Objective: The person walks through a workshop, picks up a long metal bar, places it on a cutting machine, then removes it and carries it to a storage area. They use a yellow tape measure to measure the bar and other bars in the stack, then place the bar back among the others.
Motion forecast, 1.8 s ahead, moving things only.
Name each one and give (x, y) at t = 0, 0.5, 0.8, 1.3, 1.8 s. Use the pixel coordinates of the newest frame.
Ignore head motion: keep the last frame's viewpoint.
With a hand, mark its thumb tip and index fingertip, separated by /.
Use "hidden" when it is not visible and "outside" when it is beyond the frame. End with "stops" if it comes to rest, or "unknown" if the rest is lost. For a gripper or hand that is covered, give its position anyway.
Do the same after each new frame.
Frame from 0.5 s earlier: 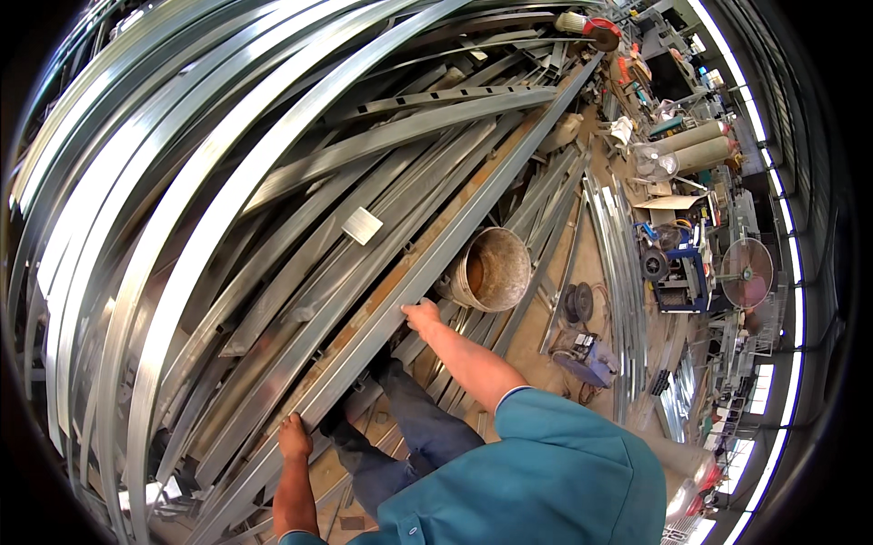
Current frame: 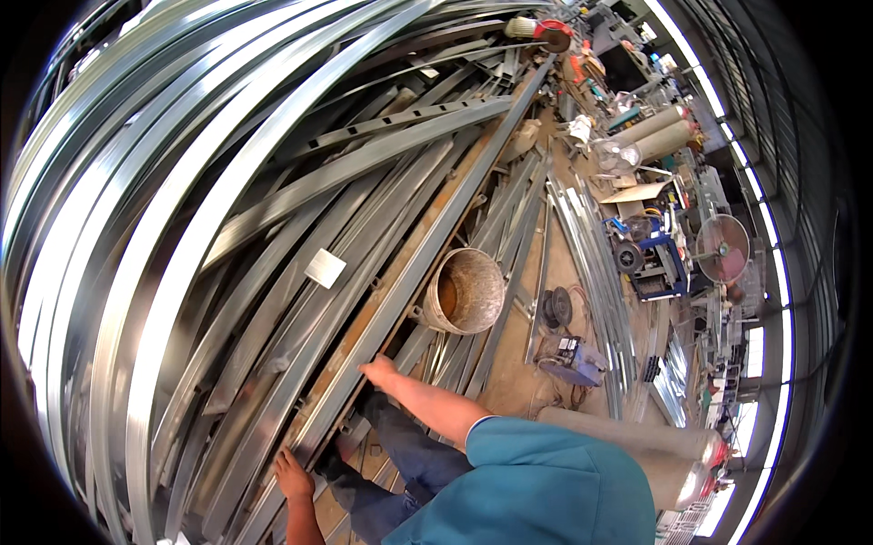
left hand: (298, 471)/(282, 448) (283, 485)/(272, 472) (278, 482)/(276, 481) (284, 480)/(279, 475) (291, 457)/(287, 453)
right hand: (358, 367)/(370, 359) (350, 374)/(360, 376) (343, 374)/(353, 378) (357, 370)/(363, 371) (370, 371)/(375, 364)

